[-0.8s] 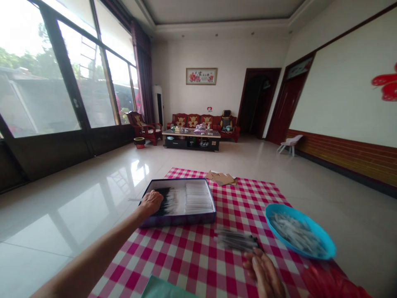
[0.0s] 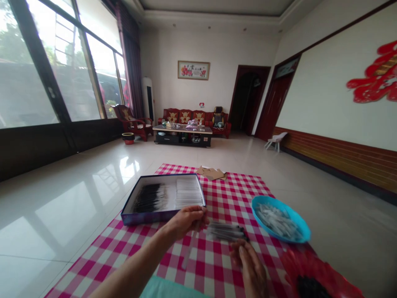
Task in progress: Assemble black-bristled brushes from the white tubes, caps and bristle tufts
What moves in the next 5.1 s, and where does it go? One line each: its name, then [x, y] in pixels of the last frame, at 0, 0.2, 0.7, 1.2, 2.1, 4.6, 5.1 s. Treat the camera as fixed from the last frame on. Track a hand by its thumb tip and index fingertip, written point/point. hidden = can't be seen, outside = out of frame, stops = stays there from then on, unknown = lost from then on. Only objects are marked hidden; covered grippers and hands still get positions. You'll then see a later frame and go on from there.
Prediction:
translucent white tube: [190, 246] [210, 248] [210, 231] [224, 247] [225, 251] hidden hidden
left hand: [206, 213]/[208, 215] [211, 215]/[210, 215] [215, 233]/[216, 233] [224, 250]/[223, 251] [218, 252]/[215, 257] [184, 237]/[178, 250] [193, 200]/[193, 201]
right hand: [241, 246]/[237, 241] [236, 250]/[230, 245] [232, 249]/[228, 245] [236, 243]/[231, 251] [237, 245]/[226, 254] unknown

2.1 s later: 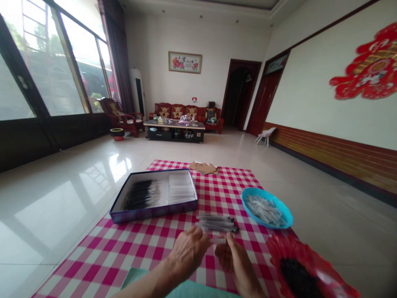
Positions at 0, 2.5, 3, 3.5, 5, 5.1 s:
translucent white tube: [216, 241] hidden hidden [218, 275] [215, 226] [216, 231]
left hand: [209, 243]/[206, 247] [175, 231]/[170, 244] [185, 194]/[186, 196] [198, 219]/[203, 217] [199, 232]/[206, 225] [204, 237]/[212, 229]

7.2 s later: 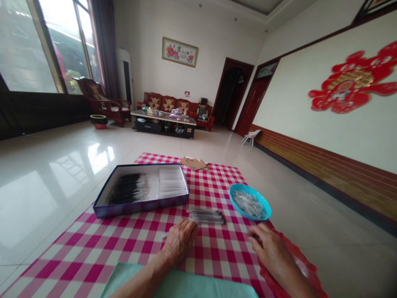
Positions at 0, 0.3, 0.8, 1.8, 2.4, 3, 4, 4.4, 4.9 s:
translucent white tube: [180, 236] [181, 234] [184, 233] [173, 229] [105, 191] [174, 225] [203, 231] [208, 234] [207, 226]
left hand: [197, 228]/[197, 230] [199, 232]/[200, 232] [200, 236]/[201, 237] [193, 231]/[193, 233] [128, 192]/[126, 195] [197, 218]/[195, 226] [203, 233]/[204, 234] [204, 233]/[201, 240] [196, 229]/[197, 233]
right hand: [251, 237]/[248, 240] [247, 235]/[243, 232] [205, 234]/[203, 233] [219, 229]/[218, 223] [214, 228]/[211, 224] [211, 231]/[205, 228] [214, 230]/[211, 229] [217, 229]/[214, 225] [218, 228]/[217, 225]

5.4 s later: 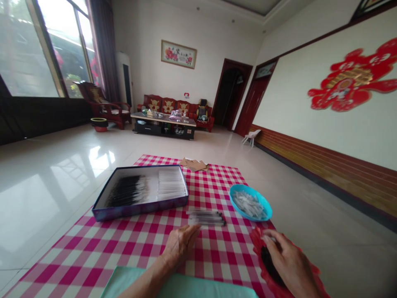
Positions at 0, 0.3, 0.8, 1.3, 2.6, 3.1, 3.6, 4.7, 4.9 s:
translucent white tube: [270, 238] [267, 222] [232, 212] [204, 226] [205, 225] [208, 227] [209, 227] hidden hidden
left hand: [197, 231]/[201, 228] [198, 232]/[202, 229] [196, 231]/[200, 232] [190, 215]/[193, 213] [198, 228]/[204, 223] [198, 230]/[201, 230] [195, 226]/[199, 227] [204, 232]/[203, 236] [202, 231]/[202, 235]
right hand: [267, 238]/[264, 234] [262, 222]/[262, 219] [228, 209]/[225, 207] [209, 228]/[206, 225] [213, 230]/[207, 224] [220, 232]/[216, 223] [222, 231]/[219, 221] [212, 229]/[212, 229] [212, 230]/[210, 227]

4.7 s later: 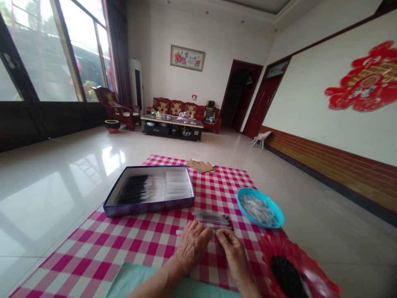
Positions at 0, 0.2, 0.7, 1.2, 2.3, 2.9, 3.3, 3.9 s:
right hand: [218, 232]/[218, 233] [218, 234]/[216, 230] [218, 233]/[214, 229] [217, 232]/[213, 232] [217, 230]/[213, 231] [228, 232]/[225, 226] [278, 243]/[273, 238] [216, 235]/[214, 233]

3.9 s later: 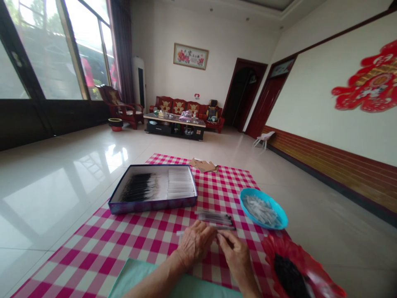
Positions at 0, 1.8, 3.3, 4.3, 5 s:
translucent white tube: [197, 233] [122, 189] [213, 231] [216, 232] [217, 238]
left hand: [213, 234]/[213, 236] [150, 187]/[148, 183] [210, 233]/[212, 233] [212, 234]/[212, 238] [212, 234]/[209, 237]
right hand: [219, 234]/[217, 233] [226, 231]/[223, 225] [226, 229]/[219, 234] [223, 231]/[220, 229] [226, 230]/[215, 239]

